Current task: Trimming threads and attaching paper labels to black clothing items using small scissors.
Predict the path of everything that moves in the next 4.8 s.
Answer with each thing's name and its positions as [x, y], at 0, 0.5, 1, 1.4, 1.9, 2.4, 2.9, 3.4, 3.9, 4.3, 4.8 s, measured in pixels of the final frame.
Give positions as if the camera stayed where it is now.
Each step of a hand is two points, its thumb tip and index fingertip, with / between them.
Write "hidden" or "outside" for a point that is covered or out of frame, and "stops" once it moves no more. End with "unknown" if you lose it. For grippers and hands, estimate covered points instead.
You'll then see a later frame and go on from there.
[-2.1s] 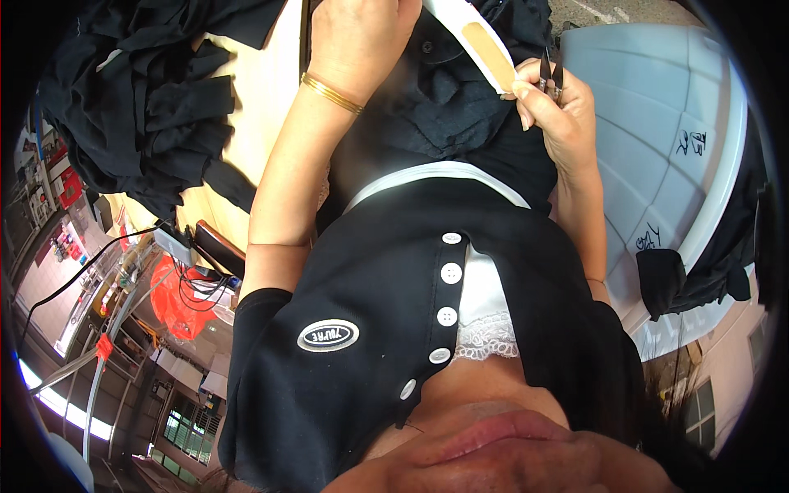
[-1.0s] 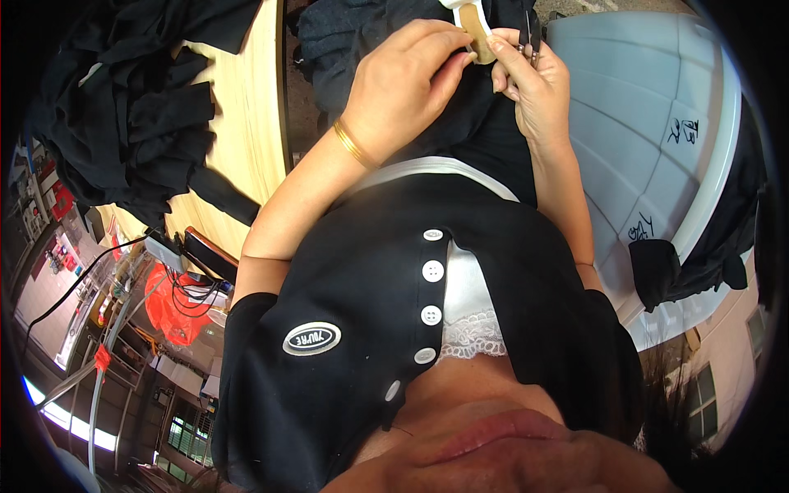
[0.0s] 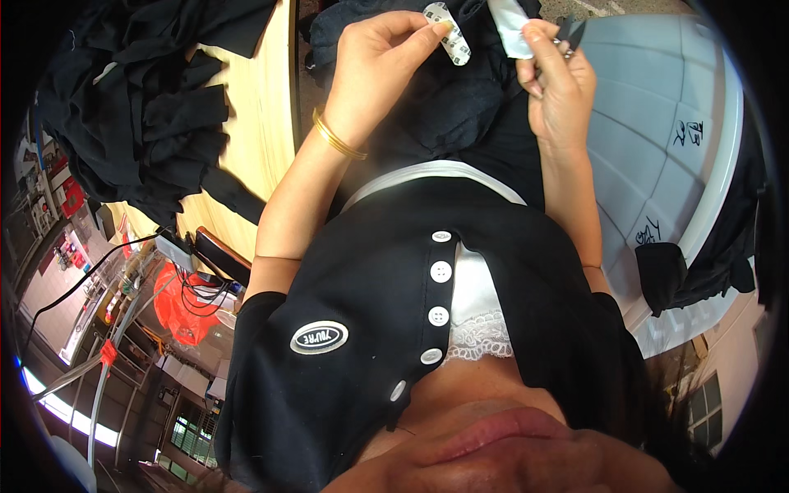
small black thread snips: [567, 39] [627, 72] [545, 29] [555, 21] [561, 32] [559, 30] [564, 26] [639, 54] [650, 84] [626, 80] [621, 81]
tan adhesive bandage: [448, 35] [461, 32] [484, 47] [493, 28] [505, 11] [500, 17] [512, 15] [592, 23] [620, 57] [595, 62] [586, 55]
left hand: [441, 30]/[443, 32] [435, 23]/[452, 27] [474, 37]/[474, 36] [480, 44]/[476, 37] [488, 31]/[492, 30] [479, 34]/[483, 30] [479, 38]/[479, 31] [497, 60]/[493, 54] [577, 93]/[581, 86] [582, 62]/[590, 39] [581, 54]/[589, 24]
right hand: [535, 33]/[525, 24] [607, 50]/[611, 47] [498, 27]/[488, 16] [511, 19]/[501, 11] [514, 28]/[505, 19] [511, 22]/[498, 13] [525, 10]/[502, 2] [615, 28]/[608, 21] [624, 60]/[612, 56] [603, 66]/[583, 64] [588, 71]/[569, 55]

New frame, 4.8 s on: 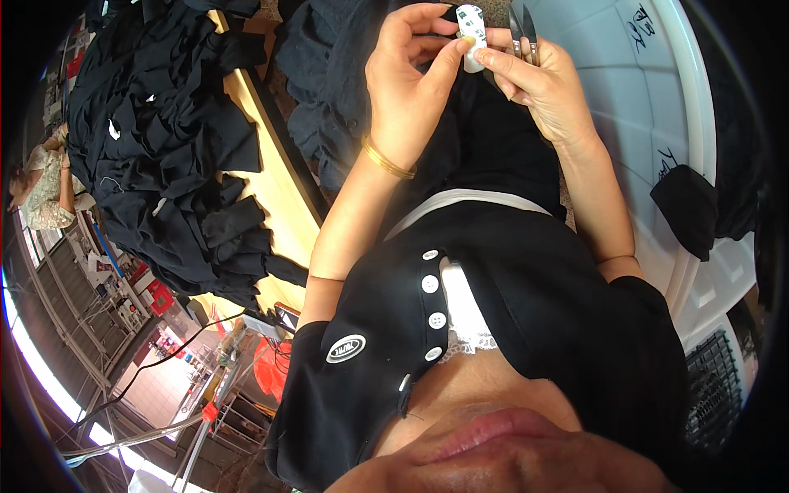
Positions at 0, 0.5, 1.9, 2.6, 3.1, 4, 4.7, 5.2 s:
small black thread snips: [523, 33] [518, 36] [511, 62] [563, 95] [593, 91] [556, 78] [558, 76] [557, 85]
tan adhesive bandage: [472, 38] [468, 40] [469, 82] [522, 99] [552, 92] [514, 80] [504, 75] [503, 83]
left hand: [463, 43]/[448, 12] [452, 50]/[455, 37] [440, 74]/[447, 59] [469, 13]/[464, 14] [521, 7]/[513, 6] [494, 38]/[509, 45] [480, 43]/[496, 46] [481, 60]/[500, 52]
right hand: [483, 52]/[469, 47] [477, 54]/[470, 50] [473, 79]/[466, 71] [528, 103]/[526, 98] [555, 102]/[551, 96] [521, 92]/[518, 88] [515, 89]/[512, 66] [517, 102]/[512, 77]

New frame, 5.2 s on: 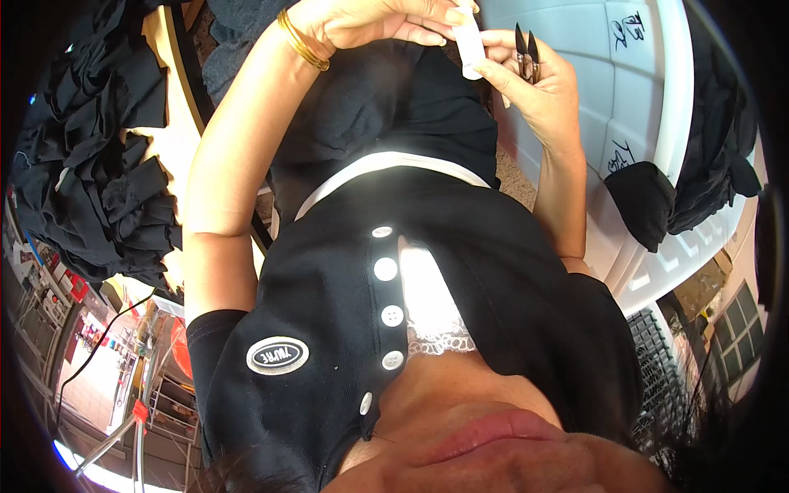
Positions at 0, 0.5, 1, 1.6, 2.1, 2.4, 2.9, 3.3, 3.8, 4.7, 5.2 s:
small black thread snips: [526, 55] [539, 53] [548, 39] [508, 53] [502, 45] [498, 43] [499, 43] [500, 43] [505, 40] [506, 36] [498, 30]
tan adhesive bandage: [469, 41] [474, 30] [456, 3] hidden hidden hidden hidden hidden hidden [490, 14] [476, 8]
left hand: [453, 11]/[476, 7] outside/[464, 6] outside outside outside outside [482, 5]/[493, 0] [486, 11]/[503, 1] [484, 17]/outside [490, 24]/[496, 12] [465, 11]/[476, 0]
right hand: [476, 64]/[476, 37] [490, 52]/[495, 20] [517, 37]/[510, 15] [483, 11]/outside [478, 9]/[477, 0] [478, 14]/[478, 6] [484, 17]/[484, 14] [488, 18]/[485, 12] [491, 18]/[489, 6] [492, 6]/[490, 7] outside

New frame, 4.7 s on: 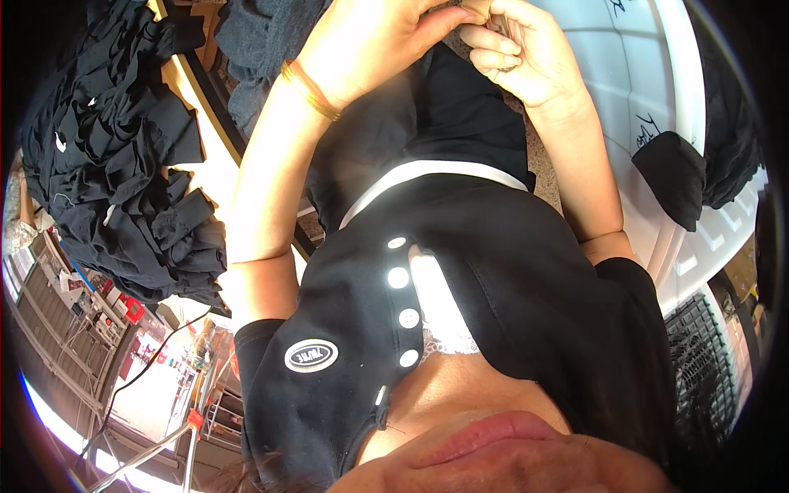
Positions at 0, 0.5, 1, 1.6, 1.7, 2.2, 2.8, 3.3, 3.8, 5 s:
small black thread snips: [499, 27] [489, 23] [481, 19] [464, 16] [461, 18] [456, 33] [467, 45] [469, 42] outside [471, 6]
tan adhesive bandage: [476, 9] [461, 6] [451, 3] [450, 3] [449, 3] [448, 3] [441, 15] [442, 13] [429, 61] [428, 74]
left hand: [476, 20]/[479, 6] [450, 13]/outside [445, 19]/outside [436, 0]/outside outside outside outside/[435, 4] outside [434, 133]/[435, 74] [406, 137]/[411, 100]
right hand: outside/[475, 1] outside outside outside outside/[444, 0] [453, 7]/[416, 11] [453, 18]/[418, 11] [459, 17]/[433, 17] [437, 25]/outside [408, 34]/outside

